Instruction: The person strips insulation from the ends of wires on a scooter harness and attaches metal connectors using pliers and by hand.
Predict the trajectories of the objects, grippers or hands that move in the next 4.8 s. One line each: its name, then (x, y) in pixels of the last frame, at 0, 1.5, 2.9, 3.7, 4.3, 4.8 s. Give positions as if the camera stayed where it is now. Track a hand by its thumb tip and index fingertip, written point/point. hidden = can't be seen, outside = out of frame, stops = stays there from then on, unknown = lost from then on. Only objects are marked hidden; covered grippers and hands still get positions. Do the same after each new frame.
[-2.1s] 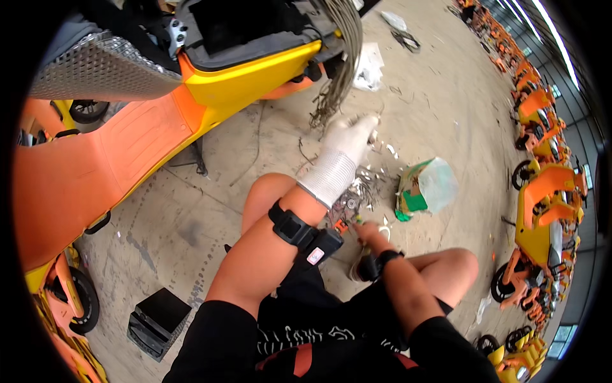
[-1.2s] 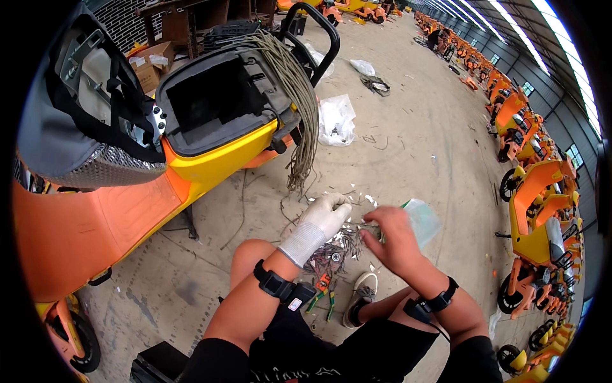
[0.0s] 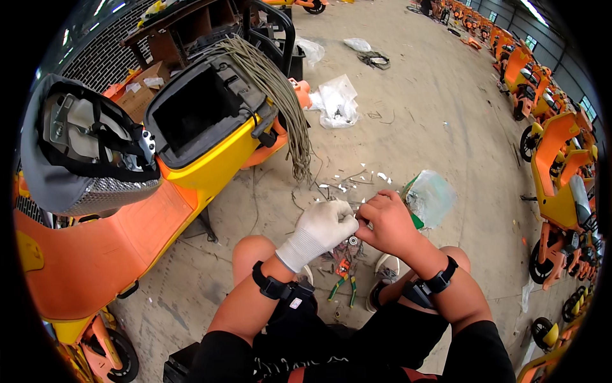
short thin wire piece: (355, 214) (324, 187) (357, 198) (329, 188) (345, 204) (346, 207)
left hand: (352, 220)/(349, 218) (317, 185)/(320, 187) (340, 204)/(341, 200) (320, 188)/(323, 192) (325, 202)/(326, 209) (328, 202)/(326, 209)
right hand: (361, 226)/(366, 221) (371, 212)/(384, 165) (379, 188)/(378, 200) (381, 205)/(399, 158) (372, 209)/(369, 197) (368, 217)/(369, 206)

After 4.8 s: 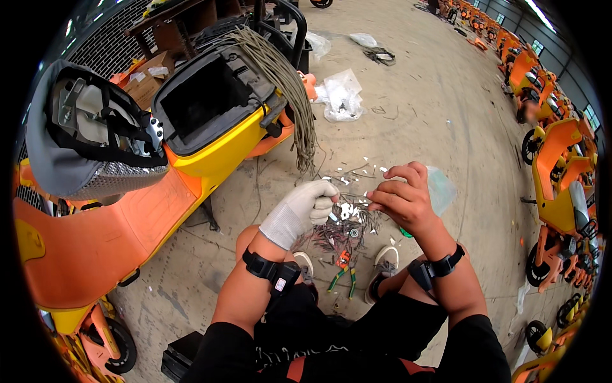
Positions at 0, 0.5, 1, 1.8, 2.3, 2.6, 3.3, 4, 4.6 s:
short thin wire piece: (350, 196) (359, 192) (337, 180) (347, 194) (357, 196) (363, 209) (339, 191) (355, 195) (332, 187)
left hand: (332, 191)/(331, 198) (342, 194)/(339, 198) (326, 184)/(327, 187) (330, 194)/(329, 202) (338, 196)/(337, 199) (348, 209)/(348, 209) (325, 182)/(327, 190) (336, 193)/(338, 197) (318, 179)/(321, 185)
right hand: (371, 207)/(373, 196) (380, 187)/(381, 197) (383, 190)/(382, 174) (374, 200)/(371, 190) (377, 196)/(379, 206) (375, 212)/(387, 220) (371, 207)/(372, 180) (373, 195)/(373, 204) (379, 189)/(381, 170)

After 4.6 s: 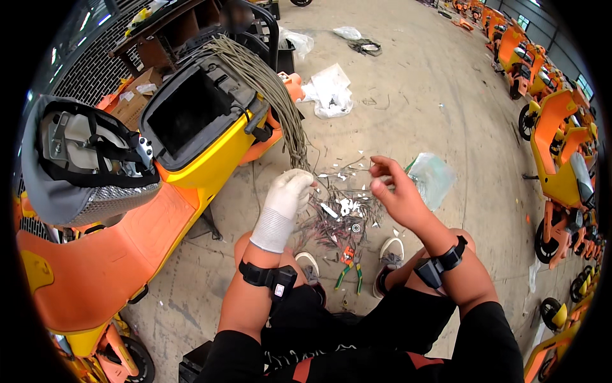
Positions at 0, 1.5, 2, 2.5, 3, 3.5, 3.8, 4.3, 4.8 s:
short thin wire piece: (323, 185) (345, 189) (332, 188) (342, 190) (350, 190) (352, 190) (330, 178) (344, 187) (350, 183)
left hand: (308, 178)/(312, 185) (322, 179)/(321, 176) (313, 179)/(316, 188) (317, 182)/(319, 192) (329, 190)/(329, 188) (329, 186)/(328, 188) (318, 178)/(321, 183) (322, 182)/(325, 187) (333, 188)/(331, 187)
right hand: (371, 183)/(372, 162) (366, 188)/(367, 202) (365, 196)/(360, 174) (369, 190)/(371, 183) (372, 174)/(373, 192) (381, 169)/(377, 180) (378, 178)/(380, 157) (374, 183)/(375, 176) (373, 177)/(378, 194)

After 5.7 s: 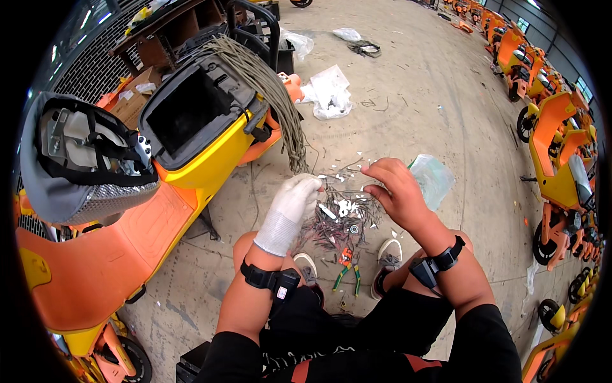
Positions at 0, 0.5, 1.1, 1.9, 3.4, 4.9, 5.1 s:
green and yellow pliers: (348, 275) (348, 275) (348, 275) (348, 275) (348, 275) (355, 269) (354, 261)
short thin wire piece: (337, 190) (342, 193) (347, 195) (358, 192) (353, 187) (365, 182) (365, 179)
left hand: (317, 182)/(318, 190) (318, 190)/(317, 197) (321, 192)/(321, 198) (328, 201)/(338, 192) (345, 195)/(351, 199) (359, 181)/(364, 185) (360, 178)/(364, 183)
right hand: (367, 192)/(366, 169) (369, 190)/(367, 181) (368, 189)/(373, 184) (371, 177)/(387, 187) (370, 176)/(360, 176) (341, 274)/(348, 280) (349, 264)/(357, 270)

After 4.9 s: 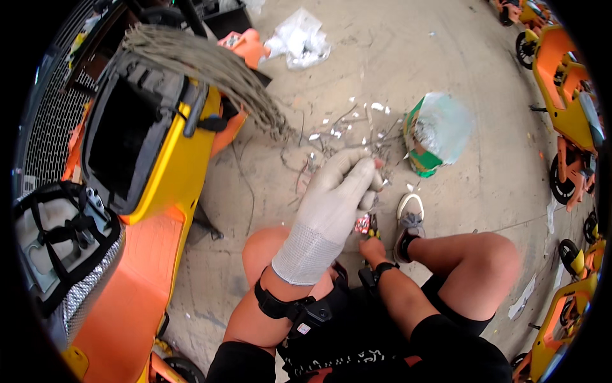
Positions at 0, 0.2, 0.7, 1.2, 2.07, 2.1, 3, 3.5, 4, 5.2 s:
green and yellow pliers: (374, 230) (372, 223) (390, 178) (363, 208) (373, 196) (373, 197) (373, 200) (379, 193) (374, 198) (385, 201)
short thin wire piece: (377, 161) (375, 155) (341, 144) (333, 156) (336, 148) (335, 147) (340, 163) (345, 163) (343, 163) (344, 169)
left hand: (368, 162)/(376, 163) (367, 155)/(375, 161) (337, 147)/(349, 151) (320, 153)/(330, 158) (326, 171)/(331, 181) (326, 172)/(332, 181) (337, 168)/(336, 177) (337, 165)/(342, 173) (340, 166)/(339, 175) (333, 170)/(341, 173)
right hand: (360, 241)/(368, 244) (367, 230)/(377, 233) (409, 160)/(381, 145) (370, 216)/(354, 207) (374, 216)/(372, 203) (374, 217)/(373, 203) (377, 216)/(379, 204) (384, 206)/(383, 198) (380, 209)/(381, 196) (392, 204)/(367, 205)

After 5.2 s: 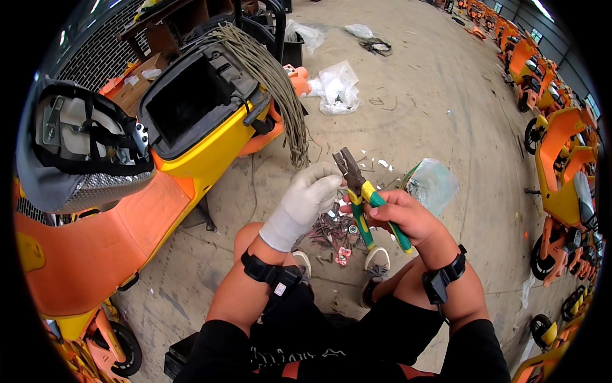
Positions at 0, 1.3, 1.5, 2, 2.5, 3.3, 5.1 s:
green and yellow pliers: (365, 196) (355, 256) (354, 259) (345, 266) stops
short thin wire piece: (343, 180) hidden hidden (343, 164) (352, 182) (363, 195) (365, 196)
left hand: (336, 178)/(340, 183) (333, 148)/(336, 152) (304, 150)/(306, 153) (343, 165)/(345, 169) (348, 185)/(351, 188) (357, 191)/(358, 196) (340, 196)/(340, 199)
right hand: (370, 210)/(352, 210) (364, 277)/(368, 275) (350, 268)/(357, 264) (381, 179)/(386, 178) (359, 195)/(359, 175) (371, 199)/(371, 194) (395, 204)/(393, 201)

